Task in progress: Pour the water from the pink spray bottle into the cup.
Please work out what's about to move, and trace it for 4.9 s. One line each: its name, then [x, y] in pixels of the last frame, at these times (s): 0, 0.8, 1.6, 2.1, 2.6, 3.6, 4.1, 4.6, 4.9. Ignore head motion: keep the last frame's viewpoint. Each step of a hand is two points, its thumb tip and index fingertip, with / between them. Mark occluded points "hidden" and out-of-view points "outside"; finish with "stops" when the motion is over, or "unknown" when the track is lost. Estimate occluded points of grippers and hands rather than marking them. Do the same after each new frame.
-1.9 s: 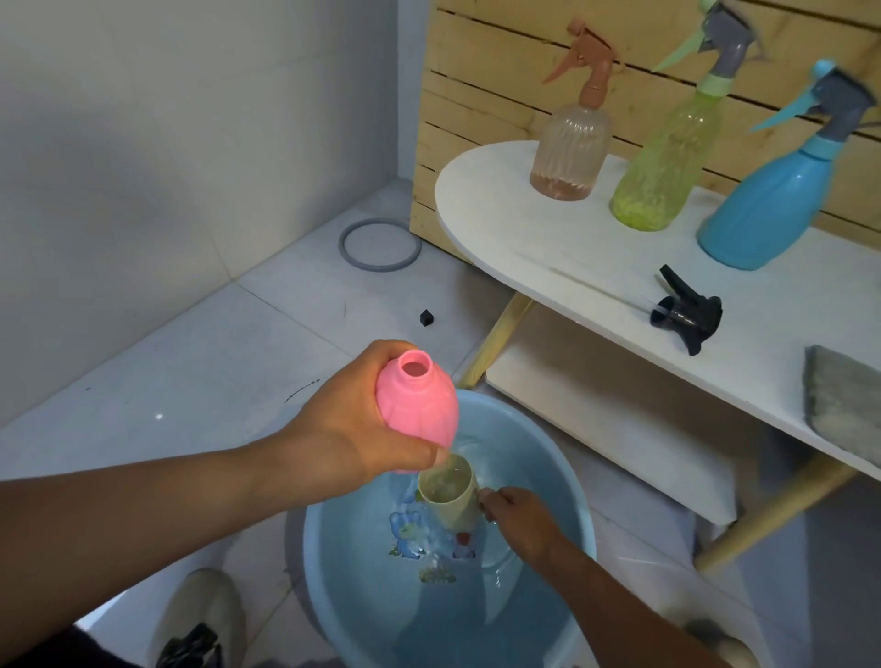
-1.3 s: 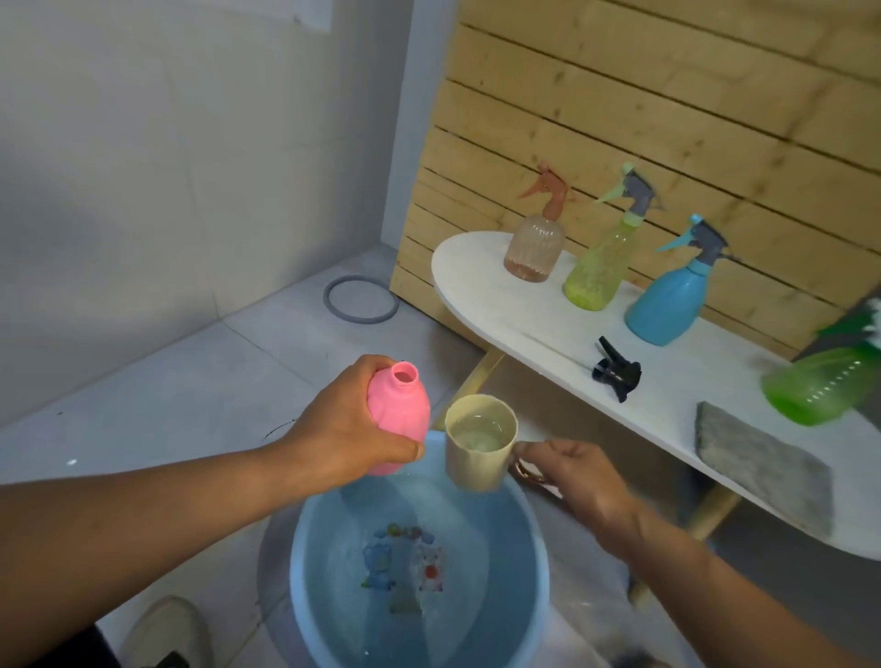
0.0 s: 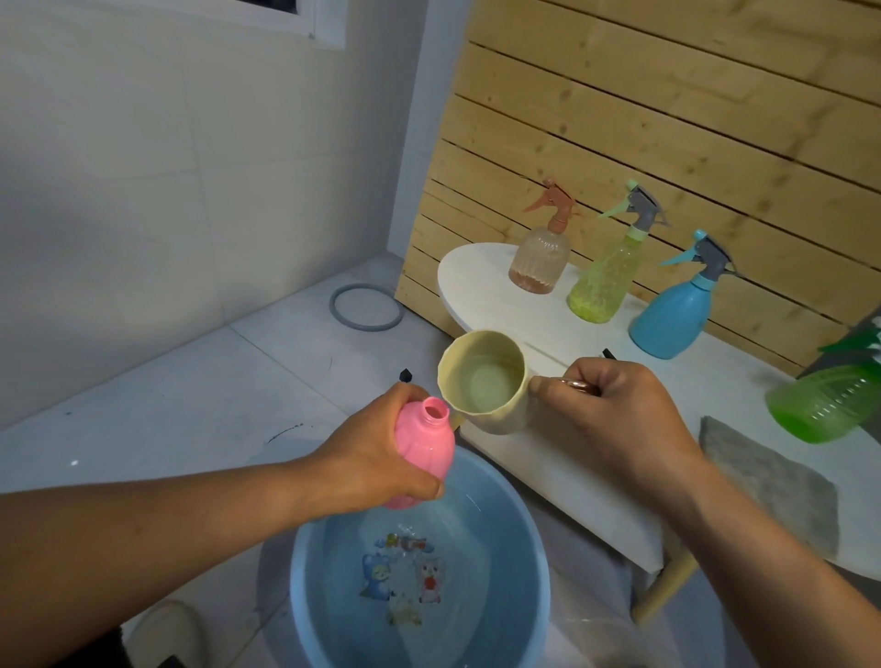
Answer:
cream cup with ring handle: [487, 381] [484, 380] [482, 377] [482, 377] [482, 377] [493, 408] [480, 460] [489, 435] [488, 425]
right hand: [536, 377]/[571, 413] [534, 377]/[572, 409] [531, 375]/[566, 410] [530, 374]/[568, 413] [529, 375]/[576, 413] [539, 394]/[555, 427] [492, 464]/[502, 469] [536, 483]/[516, 488] [511, 441]/[513, 457]

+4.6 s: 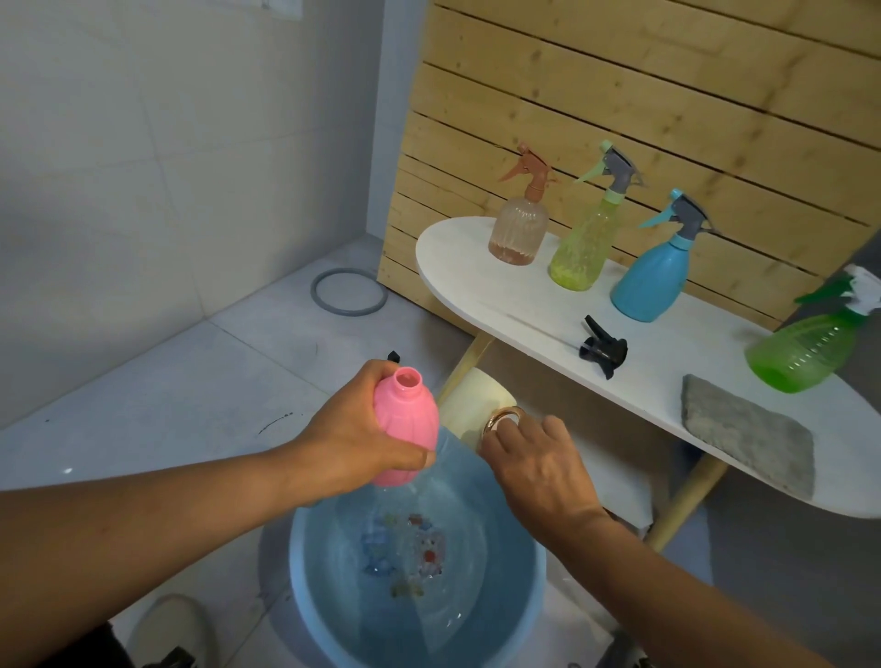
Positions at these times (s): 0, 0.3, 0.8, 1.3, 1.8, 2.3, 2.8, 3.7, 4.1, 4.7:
pink spray bottle: [406, 420] [418, 414] [444, 335] [454, 318] [461, 334] [465, 330] [492, 328] [479, 349] [480, 355] [469, 362]
cream cup with ring handle: [475, 408] [473, 398] [497, 252] [468, 235] [453, 246] stops
black spray head with tube: [603, 348] [603, 348] [603, 348] [603, 348] [603, 348] [603, 348] [603, 334] [587, 322] [591, 312] [567, 165]
left hand: [433, 458]/[412, 375] [445, 453]/[425, 366] [480, 368]/[454, 286] [490, 357]/[467, 276] [493, 373]/[470, 299] [496, 367]/[475, 293] [522, 354]/[498, 286] [509, 380]/[483, 312] [509, 387]/[485, 318] [500, 394]/[476, 322]
right hand: [524, 451]/[505, 457] [497, 412]/[501, 427] [561, 253]/[536, 278] [510, 227]/[499, 253] [497, 246]/[483, 264] [507, 228]/[507, 244] [601, 332]/[624, 340] [576, 328]/[605, 349] [573, 317]/[592, 337] [533, 230]/[585, 178]

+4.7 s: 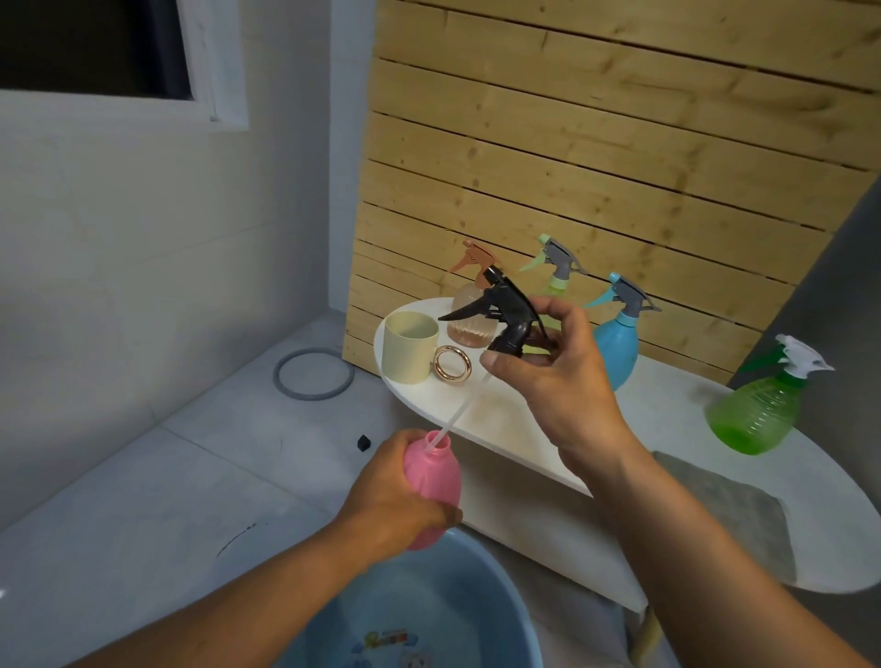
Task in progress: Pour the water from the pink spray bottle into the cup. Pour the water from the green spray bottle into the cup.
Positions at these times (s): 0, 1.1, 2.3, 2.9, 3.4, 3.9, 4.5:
pink spray bottle: [434, 481] [427, 492] [427, 481] [422, 477] [465, 405] [536, 373] [545, 397]
black spray head with tube: [501, 309] [417, 428] [420, 412] [430, 411] [482, 329] [553, 322] [568, 323]
left hand: [469, 516]/[437, 434] [464, 526]/[437, 443] [466, 511]/[434, 431] [464, 499]/[437, 434] [507, 424]/[472, 363] [565, 383]/[537, 362] [569, 422]/[531, 355]
right hand: [480, 356]/[523, 302] [417, 469]/[431, 414] [427, 459]/[447, 351] [407, 459]/[476, 337] [469, 401]/[492, 351] [524, 369]/[539, 347] [555, 357]/[557, 340]

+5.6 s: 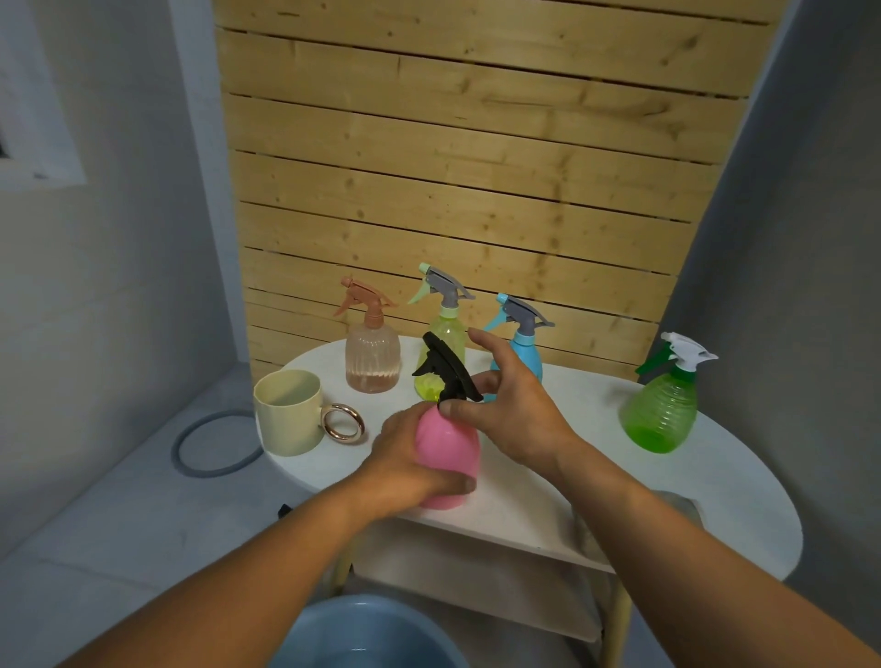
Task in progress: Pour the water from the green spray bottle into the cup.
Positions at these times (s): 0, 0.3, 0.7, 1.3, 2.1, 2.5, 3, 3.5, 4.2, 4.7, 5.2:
pink spray bottle: [447, 452] [447, 450] [500, 414] [586, 383] [595, 396] stops
black spray head with tube: [449, 368] [446, 368] [500, 334] [593, 312] [601, 330] [610, 334] stops
green ribbed spray bottle: [661, 412] [661, 412] [661, 412] [661, 412] [661, 412] [661, 412] [680, 398] [586, 387] [306, 649] [304, 638] [296, 618]
white and green spray head: [683, 353] [683, 353] [683, 353] [683, 353] [683, 353] [683, 353] [696, 337] [616, 273] [380, 527] [404, 537] [412, 531]
left hand: [479, 486]/[447, 409] [486, 483]/[434, 409] [552, 444]/[483, 376] [565, 438]/[568, 390] [585, 451]/[573, 403] [588, 446]/[575, 399] [597, 426]/[564, 381] [613, 440]/[550, 343] outside/[307, 588] [271, 606]/[292, 598] [253, 638]/[265, 582]
right hand: [441, 403]/[469, 328] [443, 399]/[462, 332] [497, 349]/[509, 347] [594, 321]/[597, 312] [607, 338]/[607, 330] [634, 326]/[632, 302] [702, 353]/[702, 340] [619, 289]/[612, 280] [354, 580]/[391, 562] [375, 579]/[384, 561] [380, 567]/[388, 553]

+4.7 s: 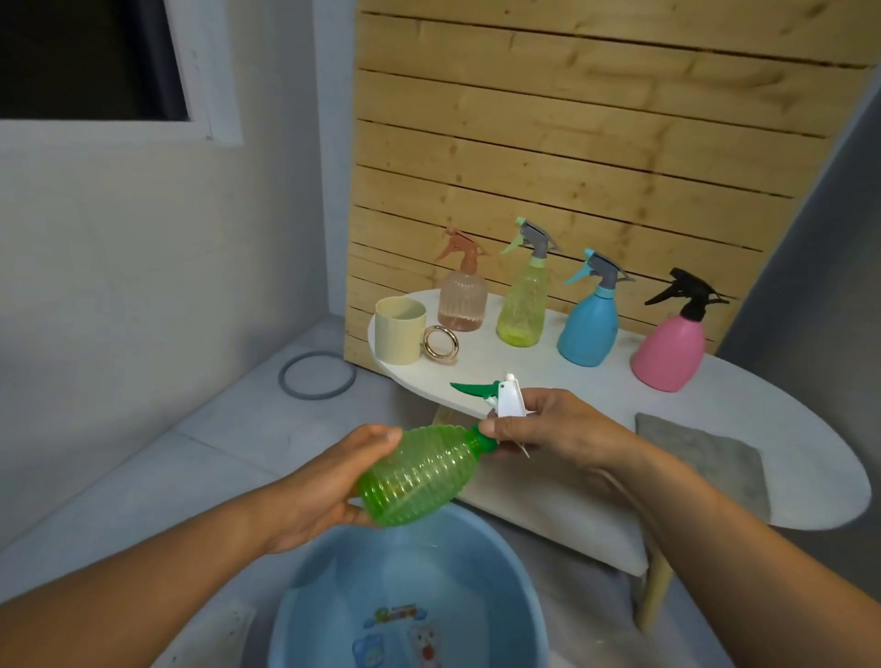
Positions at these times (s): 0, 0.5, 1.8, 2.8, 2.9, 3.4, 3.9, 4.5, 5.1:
cream cup with ring handle: [399, 331] [399, 331] [399, 331] [399, 331] [399, 331] [399, 331] [394, 308] [389, 471] [436, 585]
green ribbed spray bottle: [420, 472] [415, 458] [401, 441] [400, 434] [396, 437] [392, 428] [381, 453] [353, 556] [356, 570]
white and green spray head: [505, 404] [511, 401] [558, 359] [560, 402] [561, 402] hidden hidden [540, 400] [540, 400]
left hand: [408, 433]/[413, 444] [404, 438]/[396, 427] [373, 400]/[408, 440] [415, 473]/[403, 420] [418, 478]/[405, 416] [421, 463]/[399, 406] [407, 492]/[386, 424] [372, 605]/[347, 532] [375, 612]/[353, 548]
right hand: [481, 429]/[485, 425] [484, 425]/[489, 419] [530, 367]/[543, 360] [569, 396]/[586, 412] [572, 387]/[596, 396] [440, 312]/[448, 332] [435, 310]/[438, 332] [436, 476]/[441, 493] [458, 592]/[445, 584]

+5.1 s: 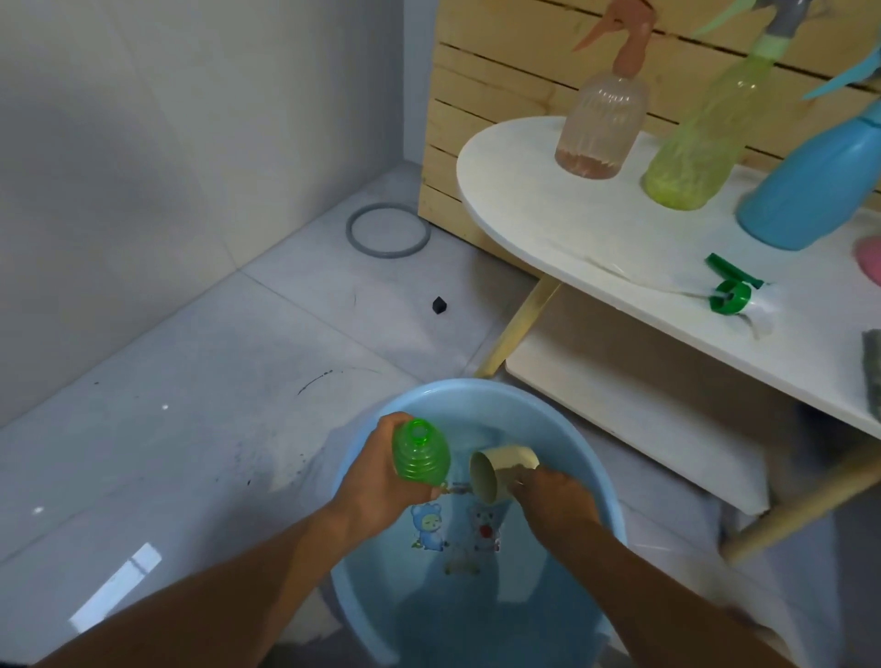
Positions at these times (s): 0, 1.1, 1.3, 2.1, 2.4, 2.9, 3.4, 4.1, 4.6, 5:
cream cup with ring handle: [502, 472] [488, 446] [505, 401] [595, 336] [581, 333] [571, 333] [557, 327] [547, 329] [542, 331] [541, 335]
green ribbed spray bottle: [420, 453] [412, 409] [422, 383] [468, 422] [477, 419] [471, 417] [463, 416] [459, 421] stops
left hand: [437, 497]/[418, 428] [433, 458]/[410, 381] [436, 446]/[421, 349] [470, 495]/[482, 372] [485, 490]/[493, 370] [482, 484]/[483, 367] [474, 486]/[475, 368] [469, 491]/[470, 367] stops
right hand: [527, 488]/[513, 475] [516, 455]/[537, 474] [546, 409]/[566, 434] [682, 323]/[731, 381] [666, 318]/[715, 380] [661, 318]/[713, 379] [648, 318]/[699, 374] [637, 318]/[686, 372] [634, 319]/[680, 373] [631, 323]/[679, 374]

